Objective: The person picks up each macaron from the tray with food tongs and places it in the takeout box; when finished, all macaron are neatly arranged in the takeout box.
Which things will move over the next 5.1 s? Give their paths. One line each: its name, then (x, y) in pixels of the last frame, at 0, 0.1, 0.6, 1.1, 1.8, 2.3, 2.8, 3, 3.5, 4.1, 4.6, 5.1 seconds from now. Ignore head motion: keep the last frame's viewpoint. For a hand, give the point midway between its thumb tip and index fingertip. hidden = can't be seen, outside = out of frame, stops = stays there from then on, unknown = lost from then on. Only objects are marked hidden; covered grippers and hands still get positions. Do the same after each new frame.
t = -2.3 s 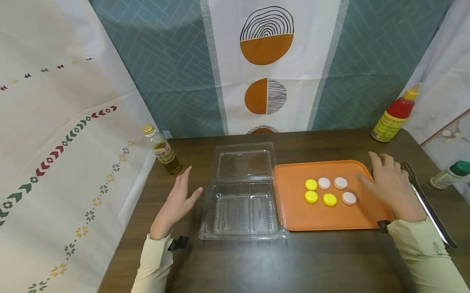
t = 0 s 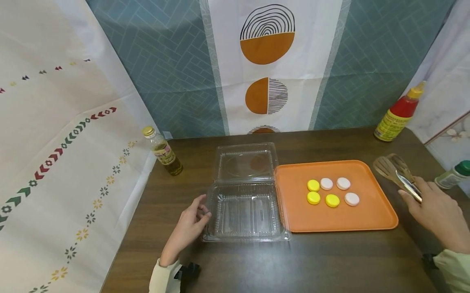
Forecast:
metal food tongs: (417, 197) (418, 197) (409, 200) (396, 198) (392, 196) (388, 193) (387, 191) (384, 185) (363, 176) (344, 173) (324, 175) (291, 177)
pale pink macaron: (344, 183) (344, 183) (344, 183) (344, 183) (344, 183) (342, 180) (339, 177) (336, 174) (318, 168) (299, 168) (279, 173) (251, 178)
right hand: (407, 185) (405, 186) (394, 192) (381, 196) (376, 194) (374, 192) (372, 188) (368, 184) (350, 180) (329, 175) (305, 176) (275, 181)

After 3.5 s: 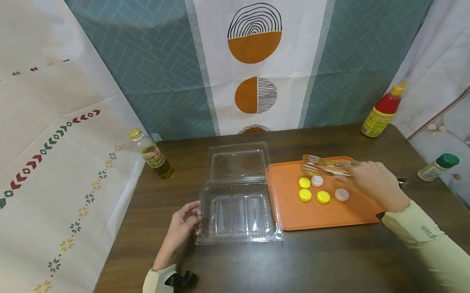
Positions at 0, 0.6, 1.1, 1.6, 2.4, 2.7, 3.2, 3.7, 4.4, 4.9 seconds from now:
metal food tongs: (352, 173) (333, 170) (314, 172) (282, 176) (255, 190) (251, 193) (252, 193) (264, 190) (293, 189) (316, 184)
pale pink macaron: (308, 166) (290, 167) (271, 172) (243, 179) (223, 200) (221, 202) stops
right hand: (340, 177) (319, 172) (296, 174) (267, 180) (241, 197) (240, 200) (239, 198) (250, 194) (279, 192) (299, 186)

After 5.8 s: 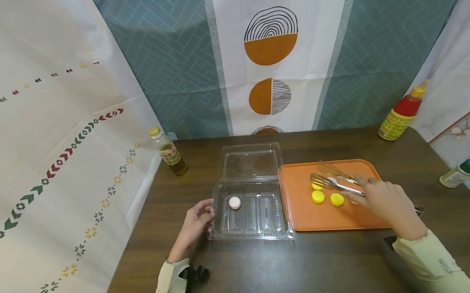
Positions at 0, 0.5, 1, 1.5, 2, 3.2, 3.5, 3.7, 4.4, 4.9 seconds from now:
metal food tongs: (366, 190) (379, 193) (379, 195) (375, 186) (353, 178) (311, 182) (299, 185) (293, 188) (284, 190) (285, 191)
pale pink macaron: (331, 181) (331, 181) (331, 181) (326, 173) (308, 168) (267, 180) (257, 186) (253, 192) (249, 199) (250, 200)
right hand: (349, 190) (361, 197) (362, 199) (361, 188) (336, 178) (293, 183) (283, 189) (278, 191) (272, 199) (272, 199)

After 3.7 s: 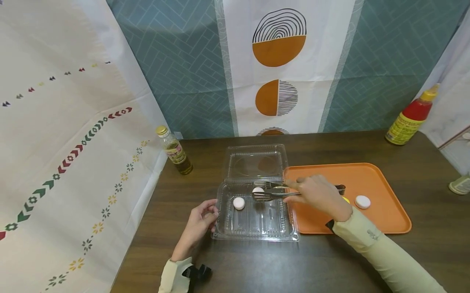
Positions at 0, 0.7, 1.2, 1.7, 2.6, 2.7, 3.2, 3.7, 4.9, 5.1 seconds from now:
metal food tongs: (299, 190) (289, 192) (291, 192) (297, 194) (332, 196) (335, 197) (353, 199) (369, 200) stops
right hand: (283, 192) (276, 200) (277, 200) (281, 197) (310, 195) (314, 196) (332, 195) (348, 197) stops

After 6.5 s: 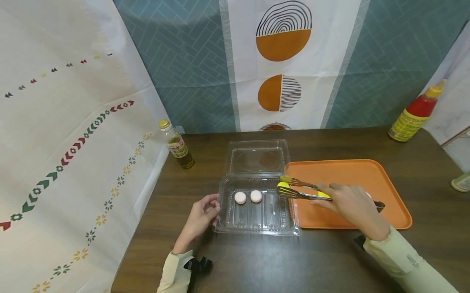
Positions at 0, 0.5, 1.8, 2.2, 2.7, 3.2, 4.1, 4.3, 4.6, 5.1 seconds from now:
metal food tongs: (330, 197) (318, 190) (313, 190) (319, 191) (329, 194) (346, 197) (387, 206) (398, 211) (408, 215) (415, 227)
yellow macaron: (283, 188) (274, 192) (272, 198) stops
right hand: (312, 196) (299, 193) (296, 197) (300, 194) (312, 195) (329, 198) (367, 204) (376, 205) (389, 215) (395, 220)

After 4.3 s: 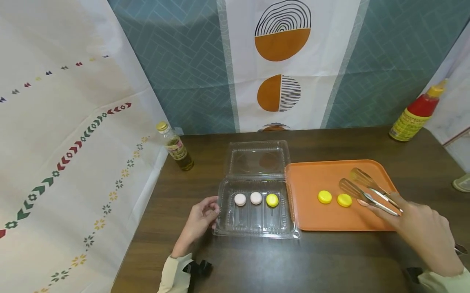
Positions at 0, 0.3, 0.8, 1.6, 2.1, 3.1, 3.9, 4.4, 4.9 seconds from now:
metal food tongs: (400, 213) (410, 217) (418, 229) (419, 227) (400, 213) (346, 195) (296, 193) (277, 202) (275, 205)
pale pink macaron: (364, 199) (364, 199) (364, 199) (365, 195) (345, 183) (294, 178) (248, 193) (237, 210) (237, 216)
right hand: (378, 207) (391, 217) (396, 222) (399, 218) (379, 206) (327, 194) (280, 196) (264, 209) (263, 213)

